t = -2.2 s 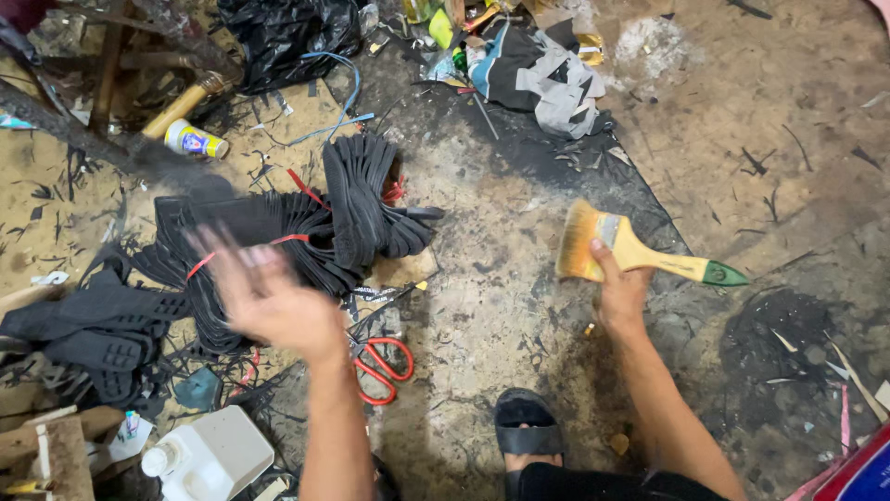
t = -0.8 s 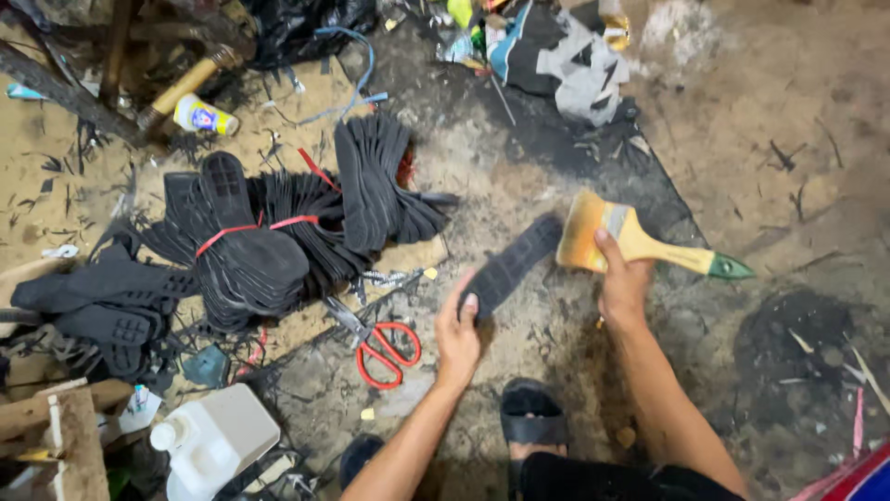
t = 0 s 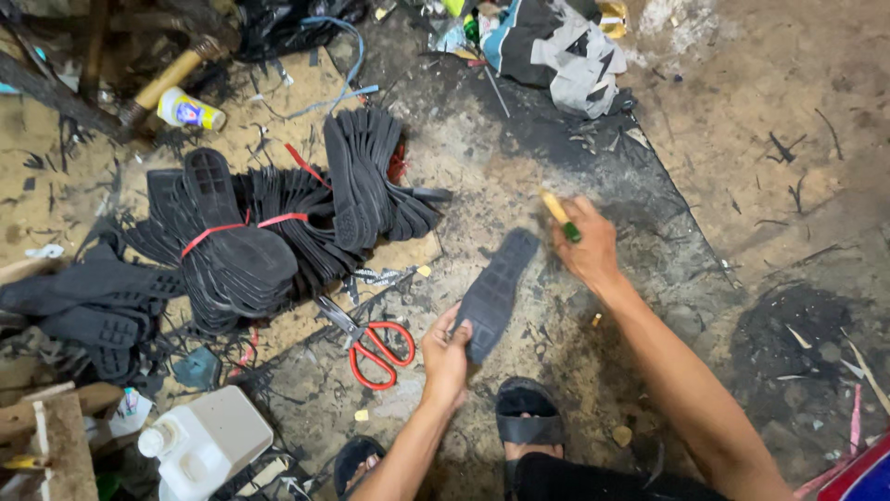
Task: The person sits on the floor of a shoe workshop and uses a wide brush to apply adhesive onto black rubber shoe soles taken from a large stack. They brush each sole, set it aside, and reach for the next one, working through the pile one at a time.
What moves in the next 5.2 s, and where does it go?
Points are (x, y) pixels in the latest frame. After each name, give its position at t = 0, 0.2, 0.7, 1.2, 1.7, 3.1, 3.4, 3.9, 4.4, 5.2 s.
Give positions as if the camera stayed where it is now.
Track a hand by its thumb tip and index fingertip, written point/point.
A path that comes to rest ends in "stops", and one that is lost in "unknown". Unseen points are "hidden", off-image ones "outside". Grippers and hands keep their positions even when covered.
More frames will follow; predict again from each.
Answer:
wide wooden brush with green tip: (560, 217) (596, 221) (579, 247) (495, 295) (545, 203) (624, 193) (556, 292) (599, 254) (593, 266) (576, 288)
black rubber shoe sole: (495, 294) (526, 259) (507, 254) (515, 248) (510, 258) (513, 251) (517, 233) (177, 217) (83, 306) (83, 306)
black rubber shoe sole: hidden hidden hidden hidden hidden hidden hidden hidden (358, 181) (524, 252)
left hand: (468, 322)/(464, 301) (495, 312)/(487, 277) (492, 340)/(487, 313) (492, 358)/(488, 321) (492, 355)/(489, 318) (505, 328)/(492, 302) (492, 295)/(491, 276) (174, 312)/(201, 286) (366, 226)/(351, 208) (494, 283)/(492, 264)
right hand: (545, 233)/(548, 212) (559, 217)/(566, 201) (546, 240)/(559, 231) (511, 292)/(500, 277) (540, 238)/(540, 226) (587, 195)/(601, 191) (536, 283)/(543, 262) (559, 256)/(565, 245) (552, 270)/(558, 267) (559, 297)/(573, 284)

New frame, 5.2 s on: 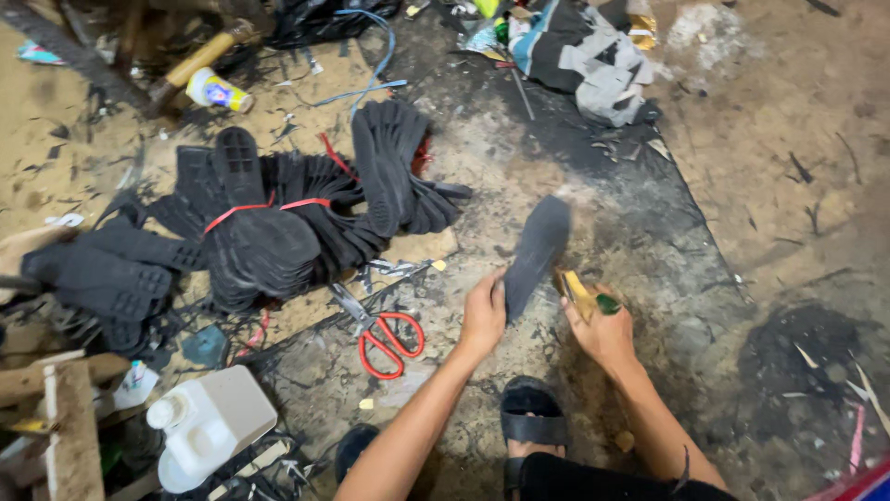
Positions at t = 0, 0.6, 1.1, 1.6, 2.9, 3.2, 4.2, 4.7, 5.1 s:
wide wooden brush with green tip: (583, 295) (512, 292) (535, 200) (555, 226) (670, 270) (606, 265) (521, 254) (571, 194) (626, 274)
black rubber shoe sole: (535, 255) (529, 258) (520, 277) (520, 274) (524, 259) (504, 270) (505, 268) (505, 266) (510, 258)
left hand: (503, 284)/(503, 265) (501, 366)/(500, 328) (501, 368)/(499, 330) (503, 366)/(501, 330) (521, 276)/(500, 251) (493, 330)/(470, 289) (494, 351)/(489, 324) (496, 342)/(491, 317) (496, 296)/(484, 278)
right hand: (566, 303)/(580, 291) (522, 282)/(517, 271) (528, 230)/(554, 239) (554, 246)/(547, 227) (640, 250)/(655, 241) (566, 271)/(572, 263) (518, 265)/(504, 250) (557, 215)/(563, 210) (589, 263)/(596, 258)

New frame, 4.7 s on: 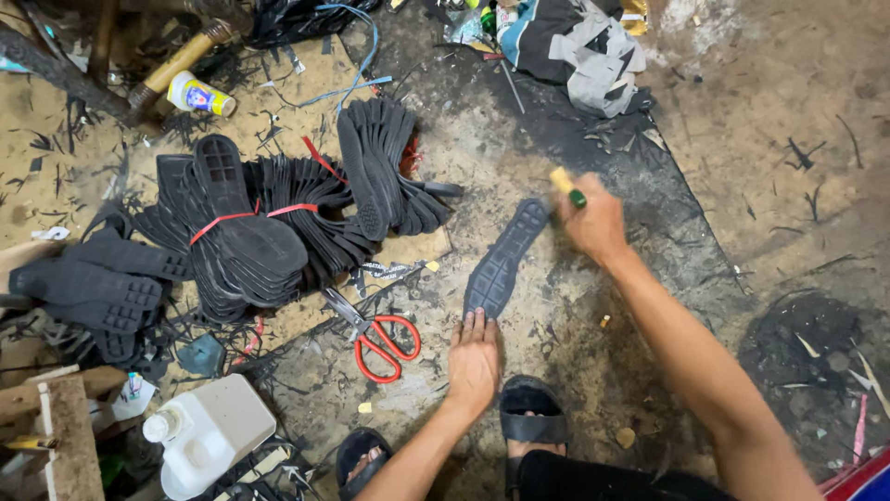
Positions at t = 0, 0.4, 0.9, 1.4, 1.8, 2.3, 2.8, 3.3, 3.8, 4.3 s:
wide wooden brush with green tip: (566, 186) (624, 265) (676, 247) (679, 249) (669, 244) (582, 262) (523, 214) (614, 209) (511, 233) (533, 178)
black rubber shoe sole: (502, 260) (507, 252) (172, 284) (86, 285) stops
black rubber shoe sole: hidden hidden hidden (371, 164) (494, 254) (496, 276) (487, 285) (525, 218) (502, 249) (503, 247)
left hand: (495, 338)/(489, 313) (493, 292)/(481, 275) (307, 297)/(262, 280) (326, 235)/(322, 204) (471, 310)/(492, 278) (480, 310)/(478, 299) (472, 319)/(472, 308) (525, 279)/(514, 242) (486, 341)/(481, 309) (484, 346)/(482, 309)
right hand: (553, 209)/(559, 202) (586, 255)/(594, 250) (635, 232)/(654, 217) (643, 236)/(662, 218) (633, 231)/(653, 212) (541, 264)/(554, 244) (533, 208)/(540, 198) (582, 200)/(593, 188) (506, 242)/(517, 231) (528, 201)/(531, 194)

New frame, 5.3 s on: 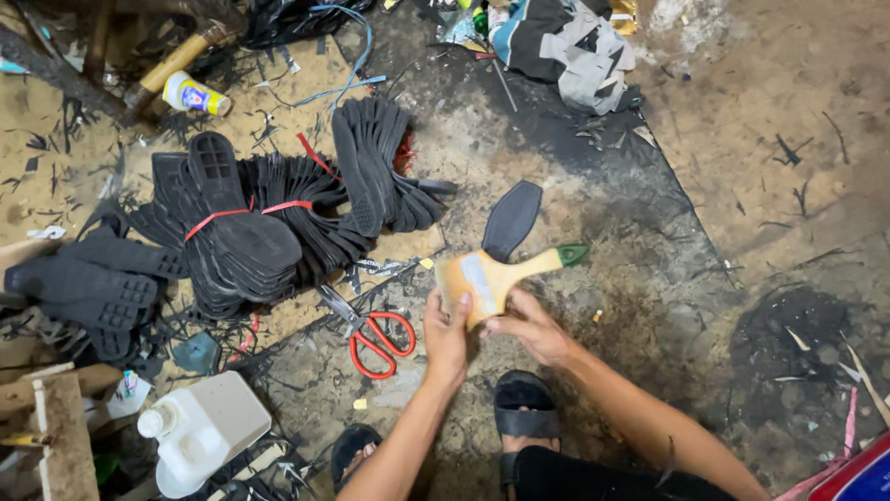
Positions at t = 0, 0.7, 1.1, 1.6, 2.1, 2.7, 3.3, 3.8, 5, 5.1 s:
wide wooden brush with green tip: (503, 277) (503, 246) (517, 222) (500, 247) (610, 149) (558, 175) (589, 220) (570, 245) (531, 202) (536, 180)
black rubber shoe sole: (506, 232) (501, 239) (501, 243) (508, 230) (504, 238) (490, 256) (228, 188) (85, 267) stops
black rubber shoe sole: hidden hidden hidden hidden hidden hidden hidden (368, 169) (494, 251) (496, 248)
left hand: (465, 296)/(460, 284) (479, 349)/(472, 308) (481, 340)/(476, 306) (497, 318)/(487, 286) (497, 298)/(484, 274) (464, 312)/(450, 292) (215, 285)/(188, 263) (385, 230)/(361, 210) (486, 342)/(480, 311) (486, 343)/(479, 312)
right hand: (491, 315)/(486, 279) (501, 265)/(525, 268) (510, 246)/(530, 250) (517, 232)/(517, 225) (576, 168)/(590, 171) (537, 207)/(559, 213) (559, 235)/(565, 237) (553, 264)/(576, 273) (517, 222)/(521, 219) (514, 212)/(526, 219)

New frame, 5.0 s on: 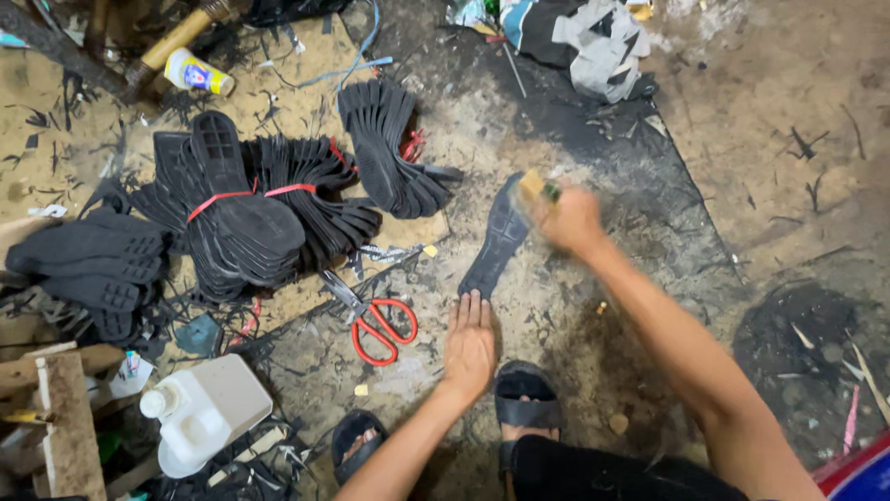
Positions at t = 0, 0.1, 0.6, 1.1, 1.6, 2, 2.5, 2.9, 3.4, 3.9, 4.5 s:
wide wooden brush with green tip: (537, 191) (543, 168) (482, 229) (497, 264) (529, 166) (615, 251) (616, 246) (555, 154) (529, 163) (477, 245) (609, 173)
black rubber shoe sole: (498, 239) (500, 237) (498, 238) (504, 237) (498, 248) (516, 223) (497, 238) (492, 242) (491, 246) (495, 243) (498, 242)
left hand: (488, 331)/(482, 300) (487, 332)/(481, 301) (487, 336)/(481, 302) (487, 335)/(482, 303) (488, 328)/(482, 301) (528, 215)/(508, 192) (484, 289)/(460, 253) (481, 334)/(473, 302) (482, 334)/(475, 302) (485, 334)/(478, 305) (492, 308)/(468, 275)
right hand: (522, 210)/(527, 208) (520, 201)/(531, 208) (483, 219)/(492, 224) (502, 237)/(502, 225) (517, 196)/(542, 207) (581, 243)/(587, 237) (573, 249)/(580, 241) (525, 193)/(528, 187) (509, 195)/(505, 184) (484, 232)/(476, 225) (565, 174)/(575, 170)

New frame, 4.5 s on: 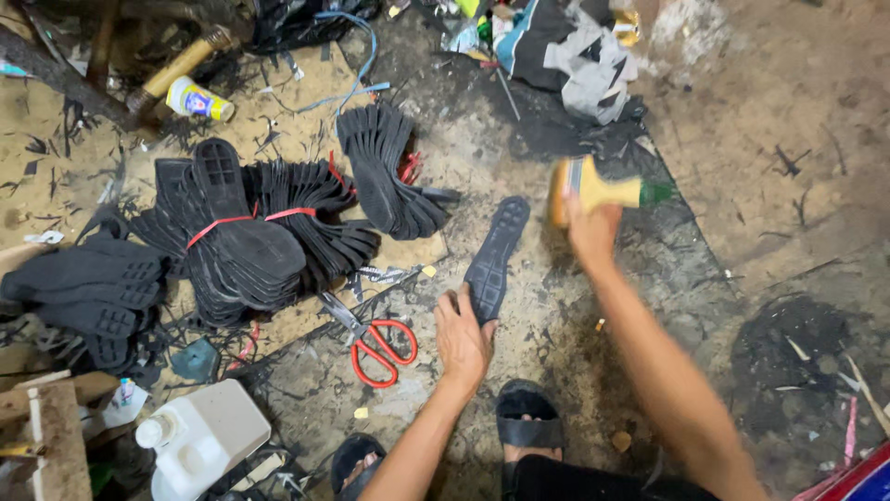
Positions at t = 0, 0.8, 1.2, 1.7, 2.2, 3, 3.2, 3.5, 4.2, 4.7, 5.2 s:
wide wooden brush with green tip: (602, 192) (649, 246) (659, 249) (662, 244) (675, 242) (502, 296) (536, 225) (553, 212) (612, 212) (528, 206) (539, 192)
black rubber shoe sole: (495, 260) (385, 259) (83, 276) stops
black rubber shoe sole: hidden hidden (422, 193) (482, 272) (60, 335) (500, 278) (485, 294) (489, 288) (519, 233) (499, 256) (501, 255)
left hand: (491, 327)/(466, 294) (441, 305)/(454, 271) (380, 238)/(376, 210) (470, 317)/(491, 287) (242, 318)/(143, 340) (465, 323)/(463, 306) (459, 330)/(458, 314) (461, 328)/(459, 312) (494, 289)/(492, 263) (485, 344)/(485, 310) (485, 354)/(485, 312)
right hand: (559, 193)/(569, 189) (615, 233)/(627, 221) (626, 235)/(641, 218) (631, 228)/(649, 211) (639, 223)/(648, 212) (495, 291)/(497, 276) (517, 247)/(524, 239) (541, 224)/(547, 204) (579, 204)/(588, 195) (517, 237)/(516, 228) (531, 198)/(543, 191)

